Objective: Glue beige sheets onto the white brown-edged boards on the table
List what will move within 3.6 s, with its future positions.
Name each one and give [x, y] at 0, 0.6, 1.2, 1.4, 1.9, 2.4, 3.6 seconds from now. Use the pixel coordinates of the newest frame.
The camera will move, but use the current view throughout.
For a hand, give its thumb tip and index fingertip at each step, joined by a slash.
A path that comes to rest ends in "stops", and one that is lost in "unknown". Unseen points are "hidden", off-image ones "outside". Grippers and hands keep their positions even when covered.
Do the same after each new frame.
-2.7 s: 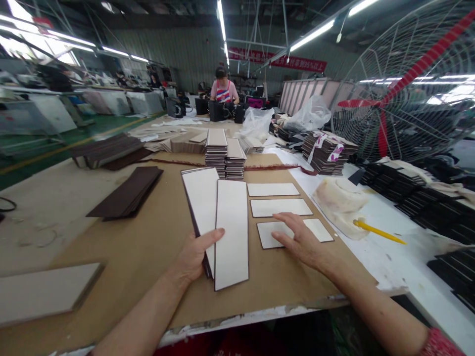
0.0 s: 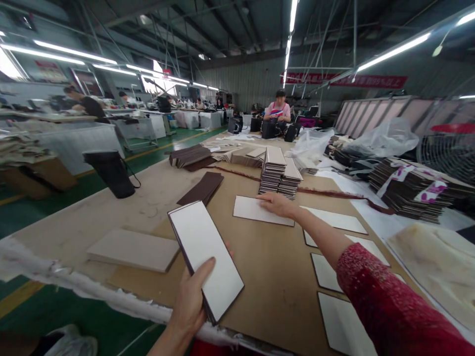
white brown-edged board: [207, 257] [212, 254] [233, 215] [254, 218] [252, 227] [264, 227] [264, 227]
white brown-edged board: hidden hidden [202, 255] [185, 257] [203, 252] [221, 237] [248, 245]
bunch of white brown-edged boards: [206, 260] [211, 256] [199, 258] [182, 259] [198, 255] [190, 251] [198, 280]
left hand: [217, 257]/[216, 246] [221, 256]/[220, 248] [210, 250]/[212, 244] [196, 253]/[199, 243] [212, 250]/[211, 245] [208, 248]/[208, 243] [196, 275]/[200, 268]
right hand: [262, 203]/[256, 201] [254, 211]/[253, 204] [243, 204]/[248, 210] [255, 204]/[255, 206] [251, 228]/[247, 223] [233, 226]/[240, 231] [243, 261]/[239, 239]

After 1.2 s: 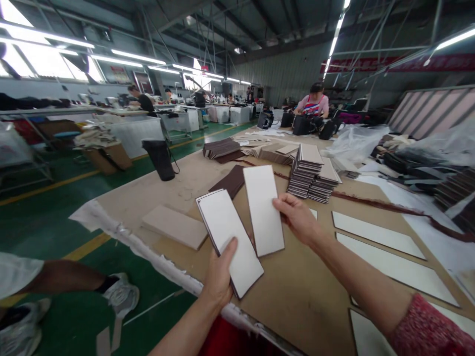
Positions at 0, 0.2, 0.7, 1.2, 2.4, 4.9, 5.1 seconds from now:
white brown-edged board: [263, 210] [282, 217] [279, 225] [292, 227] stops
white brown-edged board: [232, 242] [217, 240] [232, 240] [252, 228] [271, 241] [264, 238] [264, 238]
bunch of white brown-edged boards: [229, 244] [215, 242] [228, 241] [222, 236] [227, 264] [337, 314] [337, 314]
left hand: [238, 239]/[239, 234] [226, 239]/[227, 230] [240, 239]/[238, 235] [237, 236]/[236, 232] [224, 259]/[226, 253] [321, 280]/[326, 265] [348, 306]/[353, 295]
right hand: [274, 200]/[277, 207] [285, 202]/[284, 204] [277, 226]/[272, 220] [263, 221]/[268, 227] [267, 257]/[264, 235] outside outside

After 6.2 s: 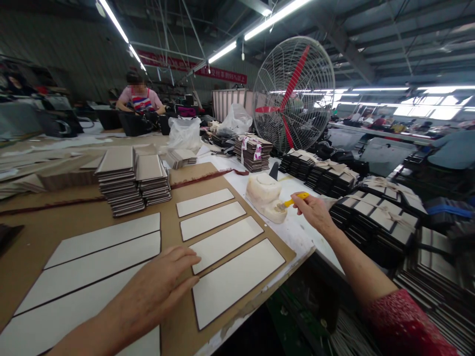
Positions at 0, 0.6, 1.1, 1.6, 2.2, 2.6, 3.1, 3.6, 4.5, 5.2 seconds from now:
yellow-handled glue brush: [294, 200] [294, 201] [298, 201] [301, 201] [301, 202] [306, 201] [308, 202] [310, 200] [203, 189] [205, 189]
left hand: [196, 275]/[203, 262] [191, 236]/[194, 233] [189, 231]/[191, 229] [188, 228]/[189, 225] [186, 229]/[186, 229] [186, 228]/[186, 228] [183, 225]/[186, 224] [179, 224]/[186, 221] stops
right hand: [294, 196]/[292, 199] [293, 197]/[292, 200] [297, 194]/[296, 198] [301, 195]/[300, 198] [301, 194]/[301, 200] [309, 193]/[306, 199] [311, 195]/[307, 200] [315, 191]/[312, 196] [210, 181]/[206, 185] [206, 179]/[205, 186]

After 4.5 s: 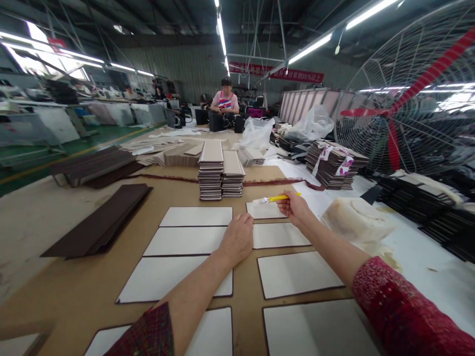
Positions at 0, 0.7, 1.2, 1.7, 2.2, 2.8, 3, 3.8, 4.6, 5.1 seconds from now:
yellow-handled glue brush: [277, 199] [276, 198] [294, 197] [307, 194] [312, 193] [286, 194] [277, 198] [309, 199] [280, 195] [276, 194]
right hand: [286, 192]/[281, 195] [280, 188]/[276, 195] [296, 186]/[294, 192] [307, 183]/[307, 190] [312, 183]/[313, 191] [292, 184]/[287, 190] [282, 189]/[278, 194] [306, 188]/[309, 197] [284, 184]/[280, 192] [279, 183]/[277, 191]

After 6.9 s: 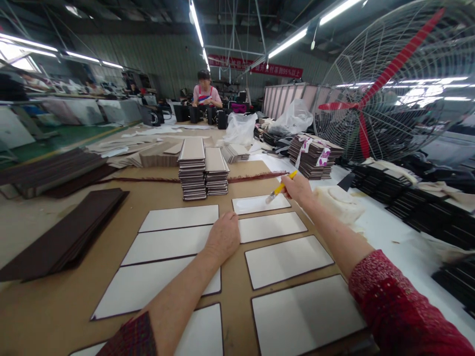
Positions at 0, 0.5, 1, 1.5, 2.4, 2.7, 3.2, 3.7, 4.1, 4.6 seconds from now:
yellow-handled glue brush: [281, 188] [264, 199] [262, 207] [264, 208] [309, 204] [302, 201] [267, 218] [300, 214] [315, 213] [319, 218]
left hand: [234, 225]/[239, 223] [235, 227]/[239, 229] [226, 226]/[233, 230] [233, 254]/[245, 246] [232, 256]/[245, 245] [232, 256]/[244, 244] [232, 256]/[244, 246] [231, 257]/[244, 246] [231, 257]/[243, 245] [237, 254]/[247, 245]
right hand: [284, 179]/[283, 186] [269, 188]/[266, 193] [267, 195]/[263, 202] [267, 199]/[265, 206] [307, 194]/[310, 205] [305, 191]/[302, 202] [270, 206]/[268, 216] [300, 203]/[303, 218] [319, 203]/[322, 216] [323, 209]/[321, 216]

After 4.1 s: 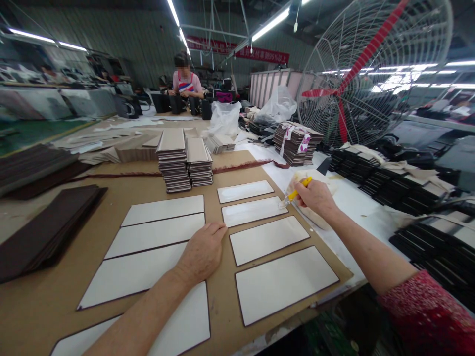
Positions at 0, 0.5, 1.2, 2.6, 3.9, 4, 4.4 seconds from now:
yellow-handled glue brush: [294, 195] [295, 198] [263, 224] [315, 213] [319, 223] [322, 222] [323, 225]
left hand: [216, 240]/[228, 229] [221, 236]/[230, 228] [239, 284]/[242, 267] [236, 285]/[242, 268] stops
right hand: [297, 185]/[299, 197] [298, 189]/[297, 196] [263, 214]/[264, 219] [315, 206]/[317, 210] [318, 215]/[319, 220] [322, 214]/[322, 219] [323, 216]/[324, 221]

